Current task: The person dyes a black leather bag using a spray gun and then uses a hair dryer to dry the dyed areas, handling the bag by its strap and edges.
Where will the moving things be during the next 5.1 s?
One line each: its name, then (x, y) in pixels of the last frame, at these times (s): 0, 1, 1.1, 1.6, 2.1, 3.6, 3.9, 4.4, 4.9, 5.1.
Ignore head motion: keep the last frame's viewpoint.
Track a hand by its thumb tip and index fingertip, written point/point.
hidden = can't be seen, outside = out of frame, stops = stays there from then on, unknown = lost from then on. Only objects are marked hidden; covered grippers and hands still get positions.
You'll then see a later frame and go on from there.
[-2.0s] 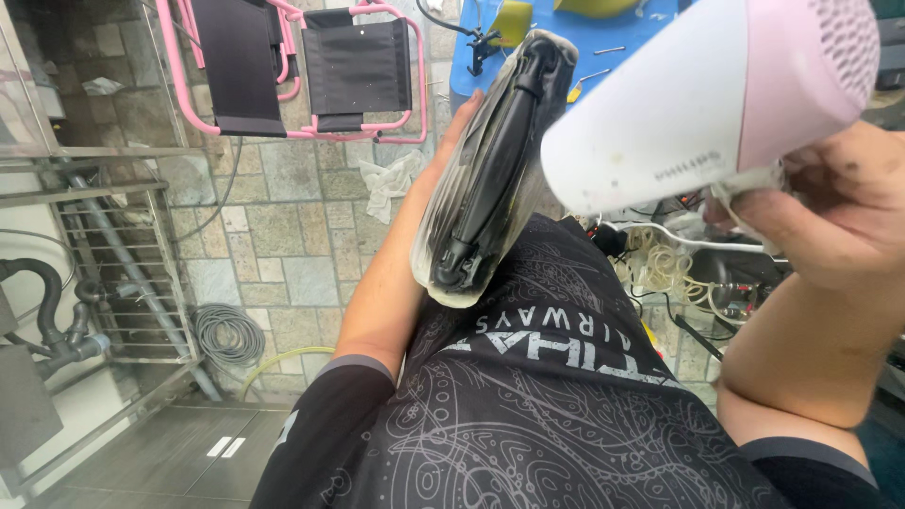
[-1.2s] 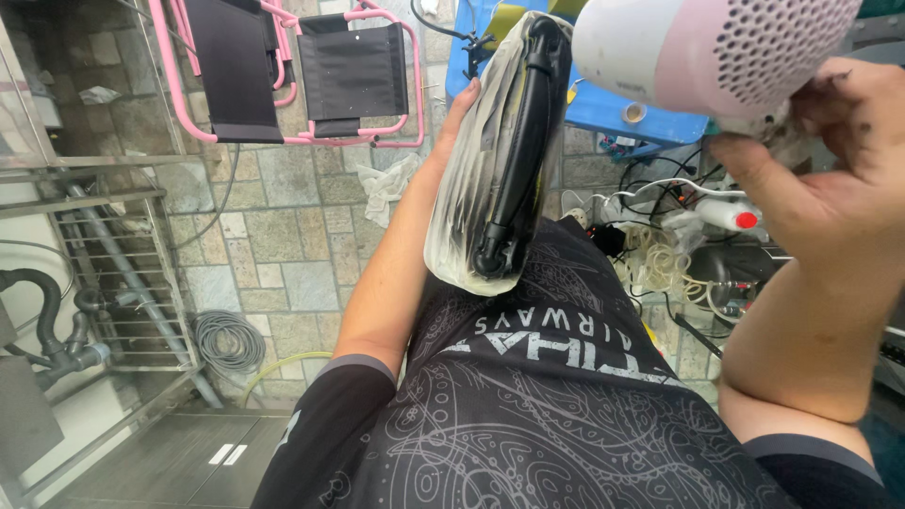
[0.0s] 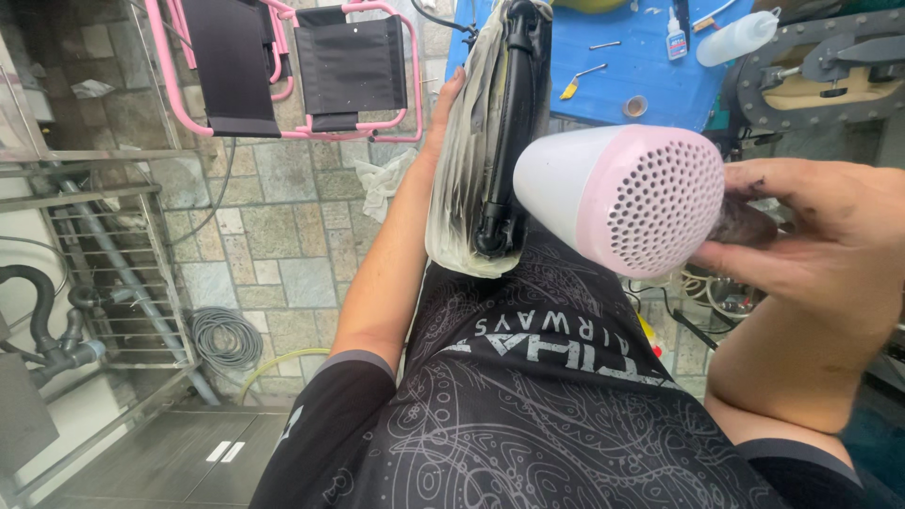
black leather bag with masking tape: (491, 134) (493, 146) (488, 147) (494, 143) (491, 147) (368, 67) outside outside outside outside
white and pink hair dryer: (622, 198) (653, 55) (640, 99) (605, 229) (687, 22) outside stops
left hand: (458, 68)/(513, 72) (459, 78)/(516, 79) (459, 78)/(513, 80) (461, 78)/(515, 81) (457, 77)/(515, 78) (320, 78)/(397, 74) (366, 9)/(442, 8) outside outside outside
right hand: (693, 240)/(714, 173) (688, 139)/(731, 93) (681, 173)/(722, 116) (678, 269)/(682, 205) (696, 117)/(747, 75) (550, 93)/(578, 71) (733, 135)/(757, 125) outside outside (855, 274)/(898, 278)

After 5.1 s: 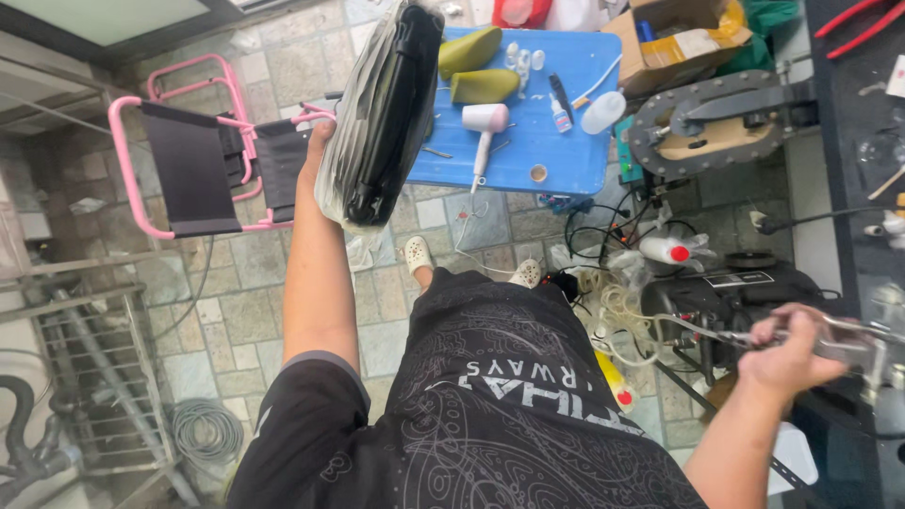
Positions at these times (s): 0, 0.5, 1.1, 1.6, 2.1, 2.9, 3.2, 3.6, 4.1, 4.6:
black leather bag with masking tape: (379, 113) (322, 136) (326, 141) (322, 133) (313, 134) (319, 135) (319, 134) (322, 134) (323, 139) (329, 146)
metal spray gun with cup: (846, 344) (646, 161) (557, 230) (530, 335) (559, 260) (547, 265) (513, 341) (503, 326) (578, 224) (561, 238)
left hand: (325, 116)/(363, 118) (269, 133)/(314, 130) (266, 136)/(309, 134) (265, 128)/(306, 126) (268, 130)/(308, 128) (269, 130)/(306, 128) (266, 127)/(303, 124) (267, 130)/(306, 126) (264, 140)/(305, 134) (255, 144)/(301, 136)
right hand: (798, 313)/(834, 313) (621, 188)/(615, 170) (557, 257)/(552, 240) (553, 354)/(539, 348) (564, 281)/(555, 266) (550, 274)/(551, 259) (539, 348)/(517, 331) (524, 340)/(517, 328) (569, 247)/(572, 230) (558, 254)/(558, 237)

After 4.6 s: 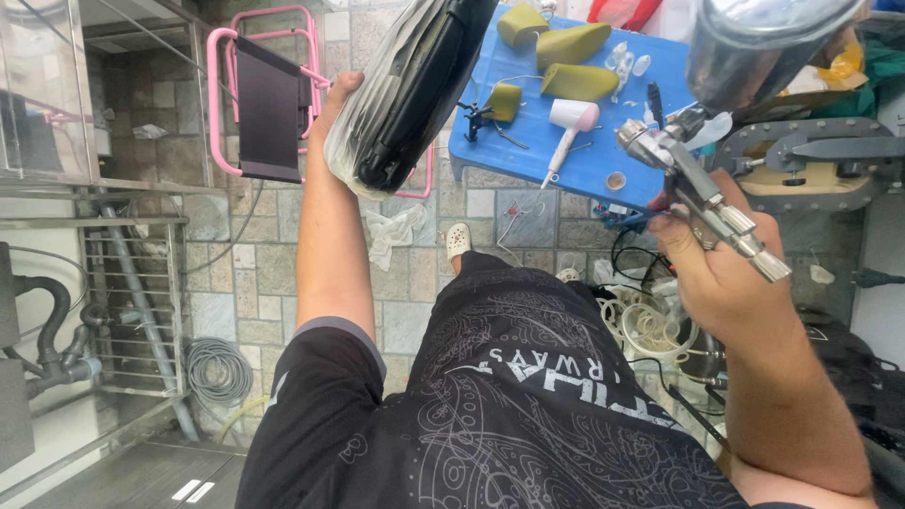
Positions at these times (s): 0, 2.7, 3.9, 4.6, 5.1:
black leather bag with masking tape: (407, 88) (517, 91) (443, 129) (455, 136) (462, 136)
white and pink hair dryer: (574, 117) (574, 117) (618, 111) (679, 172) (645, 231)
left hand: (337, 70)/(381, 73) (472, 114)/(527, 105) (399, 152)/(436, 134) (410, 161)/(446, 146) (416, 155)/(458, 142)

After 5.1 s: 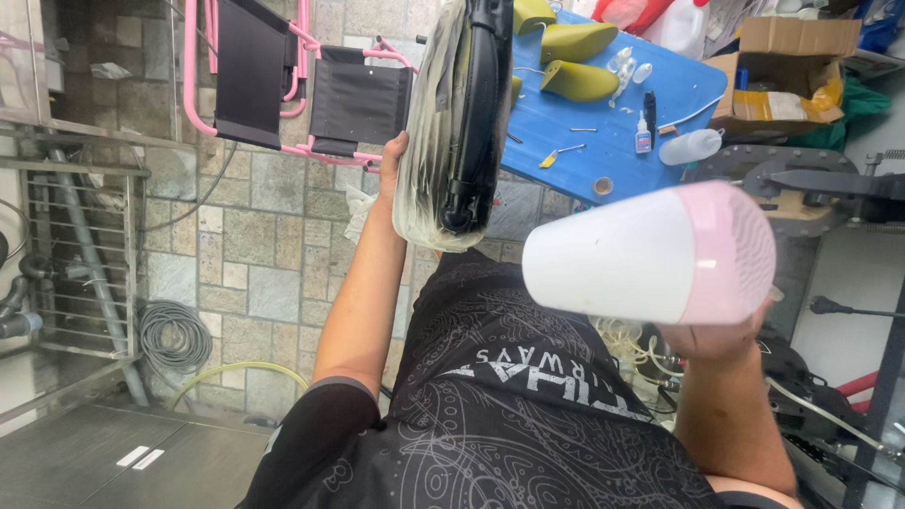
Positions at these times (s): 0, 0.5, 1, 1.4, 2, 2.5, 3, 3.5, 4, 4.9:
black leather bag with masking tape: (454, 116) (465, 125) (472, 137) (473, 139) (472, 140) (475, 143) (474, 148) (487, 163) (497, 182) (498, 206)
white and pink hair dryer: (653, 254) (606, 248) (699, 199) (625, 208) (603, 254) (632, 227) (687, 198) (708, 194) (721, 196) (729, 205)
left hand: (401, 132)/(449, 122) (411, 140)/(459, 130) (414, 148)/(466, 137) (416, 150)/(465, 134) (416, 149)/(463, 138) (419, 154)/(468, 138) (418, 157)/(466, 143) (428, 166)/(483, 158) (433, 178)/(499, 172) (425, 185)/(497, 169)
right hand: (660, 273)/(696, 226) (630, 264)/(671, 242) (664, 224)/(744, 224) (644, 242)/(695, 220) (630, 268)/(673, 244) (633, 245)/(690, 220) (667, 244)/(725, 210) (684, 230)/(739, 213) (691, 247)/(738, 219) (698, 232)/(781, 206)

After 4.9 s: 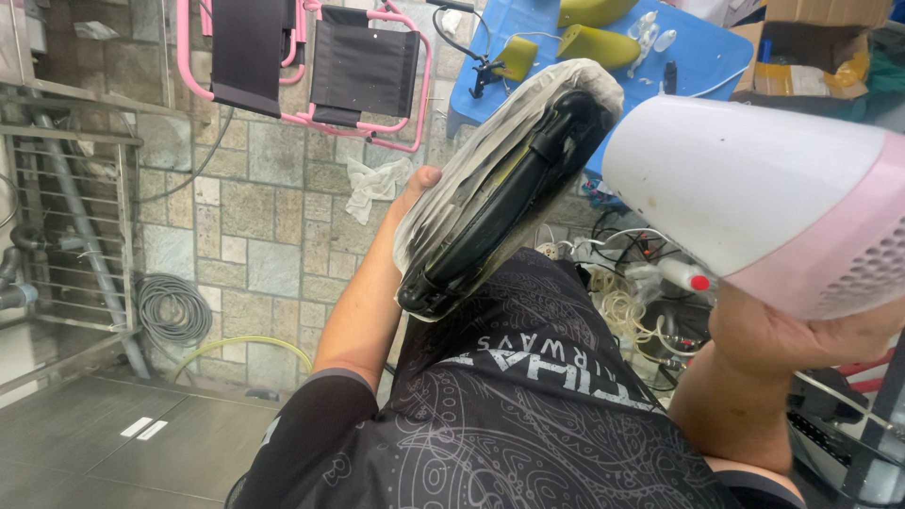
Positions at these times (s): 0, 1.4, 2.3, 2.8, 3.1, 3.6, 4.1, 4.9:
black leather bag with masking tape: (506, 189) (505, 203) (501, 181) (507, 168) stops
white and pink hair dryer: (764, 201) (786, 172) (726, 221) (722, 234) (727, 232) (696, 245) (737, 223) (730, 238)
left hand: (430, 166)/(506, 149) (420, 167)/(498, 145) (431, 163)/(509, 134) (438, 163)/(516, 125) (438, 161)/(511, 141) (440, 164)/(512, 151) (439, 161)/(515, 149) (435, 163)/(503, 151)
right hand: (724, 226)/(821, 203) (743, 215)/(831, 193) (696, 233)/(777, 212) (699, 235)/(781, 210) (698, 233)/(777, 209) (706, 236)/(772, 224) (717, 231)/(792, 224) (723, 221)/(796, 209)

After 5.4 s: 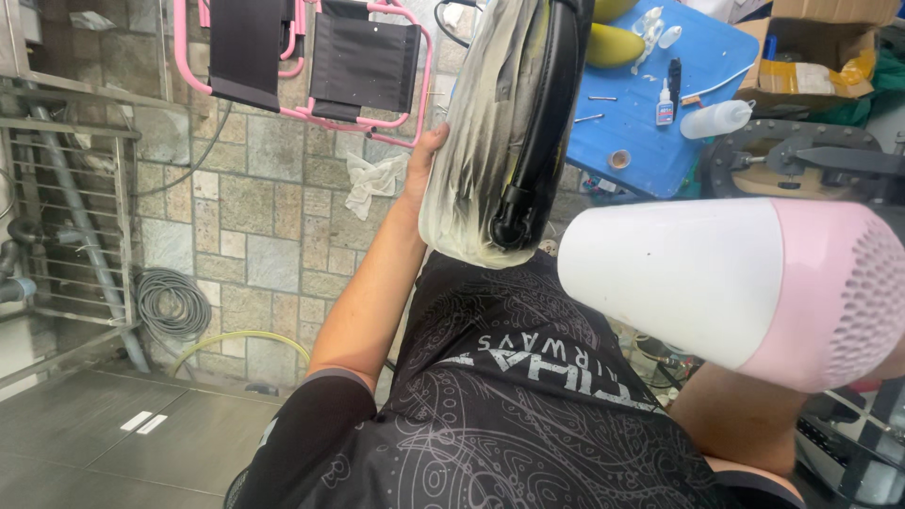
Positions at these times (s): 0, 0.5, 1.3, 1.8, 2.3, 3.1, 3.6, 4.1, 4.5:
black leather bag with masking tape: (506, 124) (511, 136) (509, 190) (502, 186) (511, 158) (500, 126) (501, 130) (515, 135) (530, 147)
white and pink hair dryer: (735, 290) (798, 203) (793, 206) (793, 212) (752, 247) (748, 225) (690, 250) (756, 233) (762, 286)
left hand: (440, 128)/(493, 120) (440, 138)/(498, 129) (423, 164)/(488, 156) (425, 160)/(486, 154) (434, 153)/(493, 149) (438, 126)/(486, 119) (439, 129)/(487, 120) (452, 139)/(504, 132) (467, 158)/(523, 152)
right hand: (772, 232)/(858, 220) (770, 215)/(855, 201) (777, 230)/(853, 186) (814, 241)/(809, 148) (733, 272)/(838, 204) (707, 262)/(774, 223) (714, 263)/(774, 227) (731, 243)/(789, 208) (759, 250)/(817, 217)

